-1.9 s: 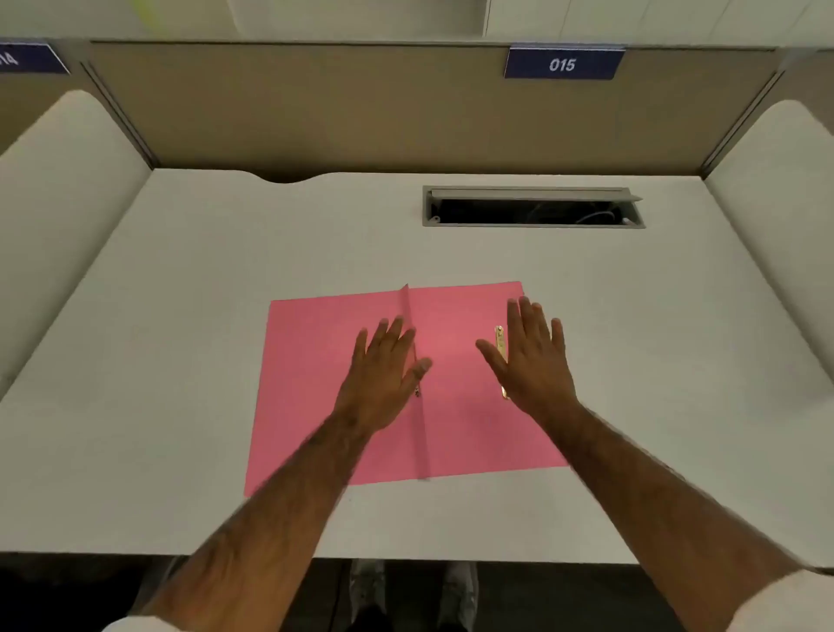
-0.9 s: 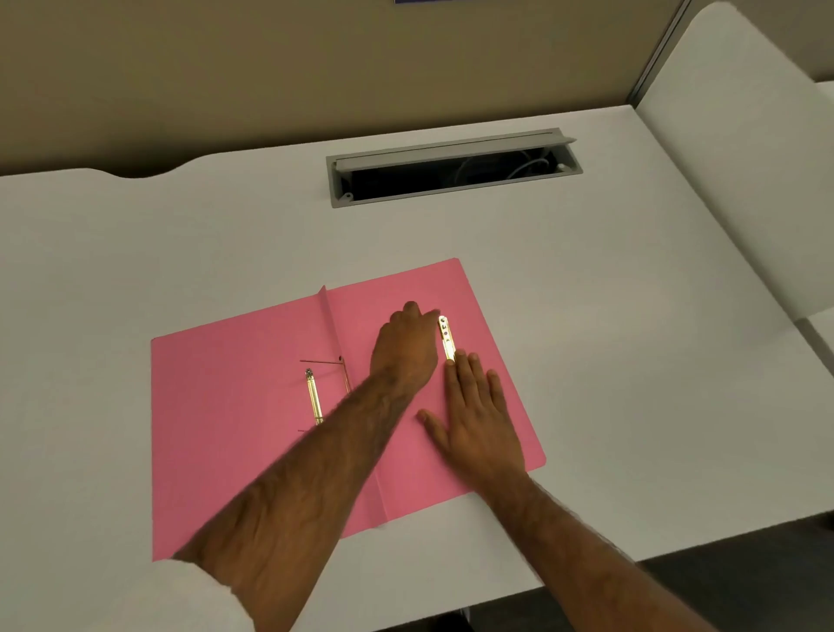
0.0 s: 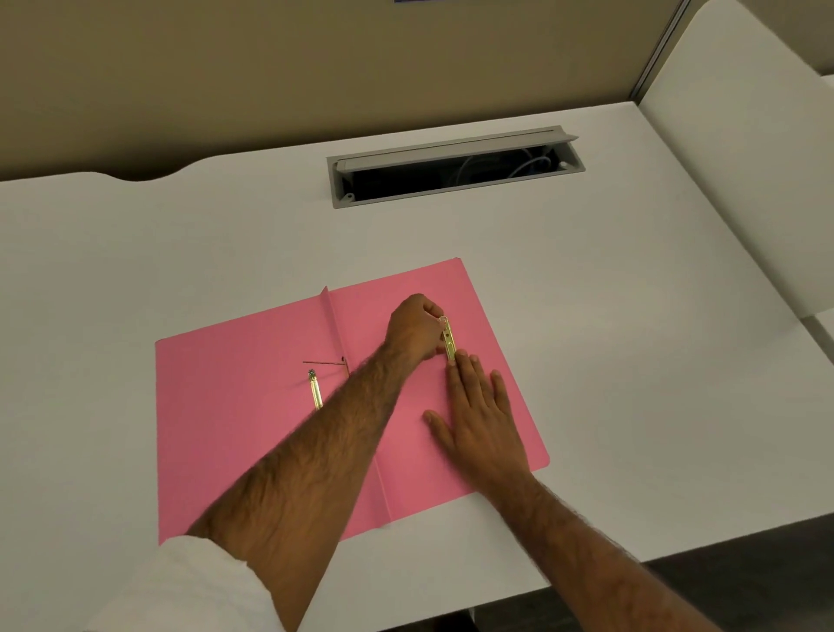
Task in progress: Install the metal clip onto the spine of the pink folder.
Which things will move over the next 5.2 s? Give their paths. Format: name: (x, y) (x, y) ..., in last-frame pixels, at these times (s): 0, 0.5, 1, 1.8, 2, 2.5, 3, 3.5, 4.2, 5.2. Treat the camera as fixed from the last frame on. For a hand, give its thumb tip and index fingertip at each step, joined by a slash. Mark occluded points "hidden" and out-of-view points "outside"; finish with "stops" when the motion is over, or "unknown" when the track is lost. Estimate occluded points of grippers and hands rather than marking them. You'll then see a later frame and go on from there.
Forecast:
gold metal clip bar: (451, 357) (391, 383) (383, 402) (383, 402) (375, 380) (350, 369) (351, 371) (354, 376) (346, 372) (346, 374)
left hand: (434, 325)/(438, 317) (366, 341)/(374, 329) (335, 418)/(333, 392) (359, 396)/(347, 356) (358, 395)/(348, 353) (352, 398)/(355, 352) (353, 402)/(354, 352) (353, 387)/(351, 352) (333, 406)/(342, 393) (337, 395)/(350, 394)
right hand: (430, 409)/(454, 360) (397, 390)/(390, 366) (384, 409)/(379, 409) (386, 404)/(379, 409) (373, 379)/(370, 387) (348, 364)/(350, 373) (349, 368)/(350, 374) (350, 372)/(349, 378) (343, 367)/(343, 369) (342, 373)/(348, 374)

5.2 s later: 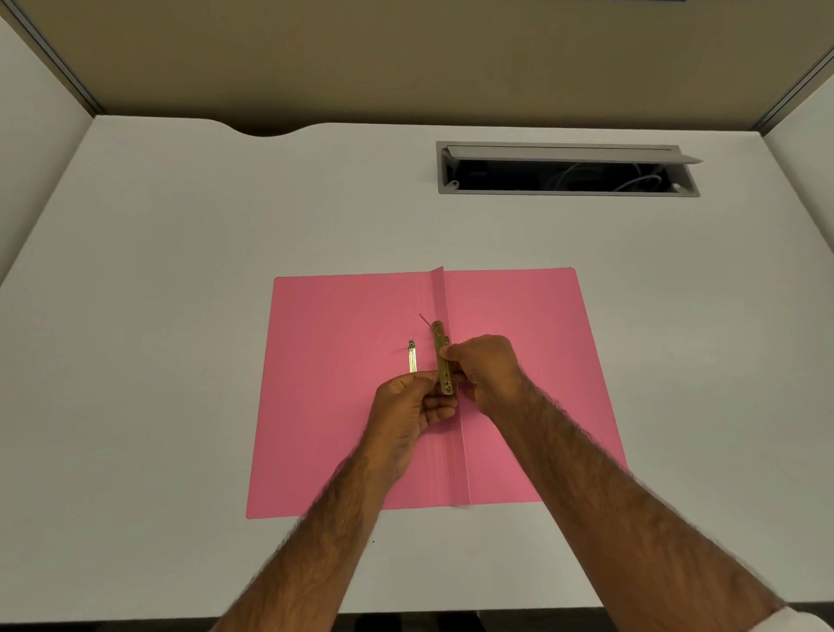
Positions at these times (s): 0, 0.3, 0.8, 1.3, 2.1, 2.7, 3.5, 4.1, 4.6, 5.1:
gold metal clip bar: (443, 358) (444, 364) (448, 372) stops
left hand: (438, 378)/(452, 379) (439, 385)/(443, 387) (437, 369)/(441, 345) (451, 385)/(453, 358) (449, 389)/(452, 355) (448, 389)/(451, 359) (448, 385)/(452, 355) (452, 388)/(453, 354) stops
right hand: (441, 357)/(447, 359) (446, 364)/(449, 368) (455, 369)/(460, 374) (465, 372)/(469, 377) (459, 334)/(463, 335) (455, 331)/(451, 325) (468, 333)/(467, 331) (462, 400)/(452, 392) (470, 410)/(465, 410) (464, 420)/(468, 431)

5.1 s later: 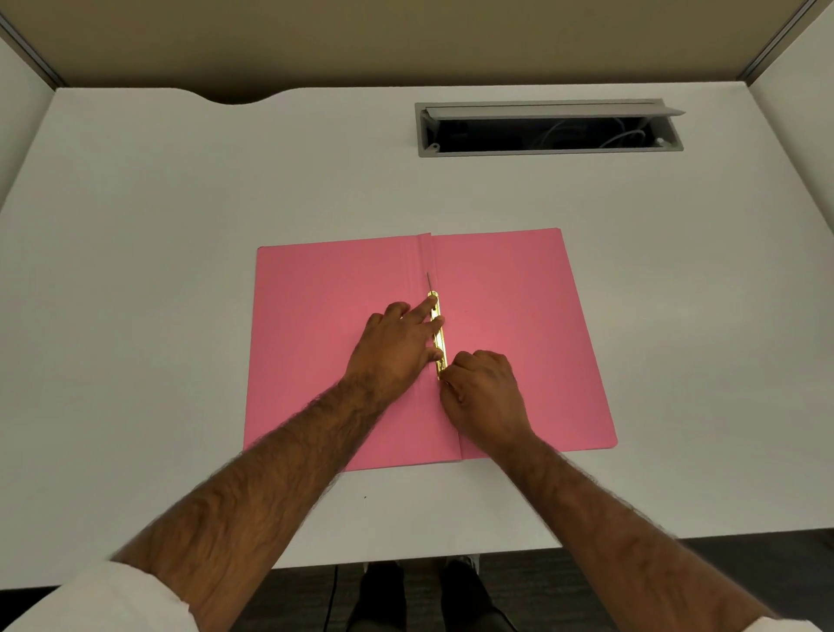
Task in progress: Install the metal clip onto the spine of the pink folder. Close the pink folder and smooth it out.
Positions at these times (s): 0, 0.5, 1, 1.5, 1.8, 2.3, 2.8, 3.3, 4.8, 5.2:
pink folder: (424, 343) (424, 343) (424, 343) (424, 343) (424, 343) (424, 343) (428, 345) (420, 339) (518, 328) (500, 336)
left hand: (436, 352)/(437, 316) (437, 351)/(438, 315) (434, 350)/(437, 315) (396, 334)/(405, 314) (267, 273)/(263, 258) (253, 250)/(252, 251) (253, 244)/(246, 253) (139, 212)/(249, 242) (470, 362)/(446, 307) (467, 369)/(443, 314)
right hand: (449, 379)/(454, 389) (456, 388)/(458, 397) (437, 427)/(447, 391) (436, 431)/(447, 398) (431, 420)/(440, 390) (433, 398)/(441, 370) (433, 394)/(443, 369) (434, 369)/(445, 339) (577, 344)/(588, 323) (531, 373)/(565, 334)

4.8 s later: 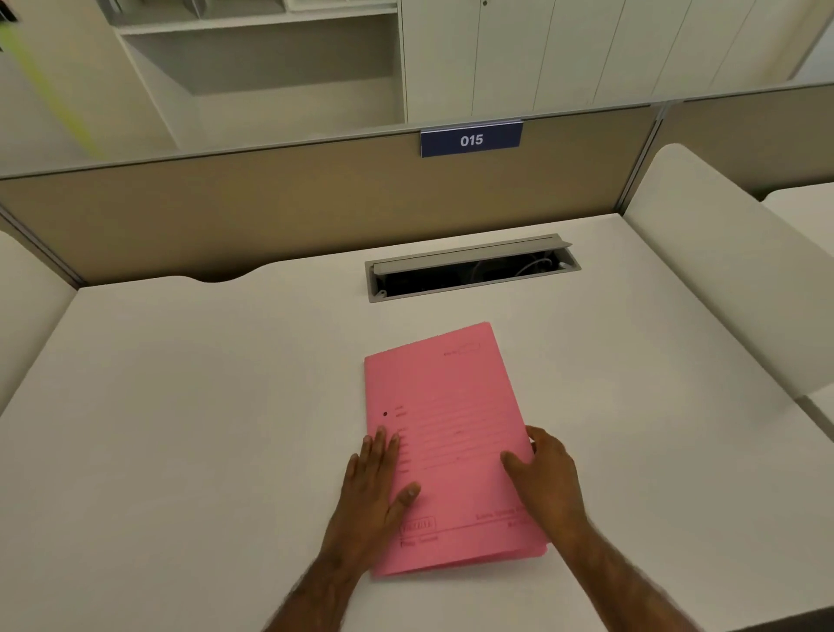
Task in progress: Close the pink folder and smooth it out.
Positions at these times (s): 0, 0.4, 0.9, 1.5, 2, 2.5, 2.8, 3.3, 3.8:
pink folder: (451, 446) (442, 453) (442, 454) (376, 423) (285, 339) (286, 321) stops
left hand: (414, 484)/(391, 433) (416, 491)/(390, 440) (387, 472)/(379, 470) (304, 440)/(301, 439) (216, 358)/(228, 353) (228, 334)/(233, 333) (237, 334)/(236, 336) (274, 347)/(249, 324) (272, 344)/(248, 320)
right hand: (505, 453)/(515, 431) (476, 486)/(503, 443) (470, 496)/(499, 450) (448, 449)/(458, 423) (350, 348)/(354, 331) (341, 320)/(341, 312) (337, 321)/(340, 316) (305, 351)/(327, 320) (305, 352)/(332, 319)

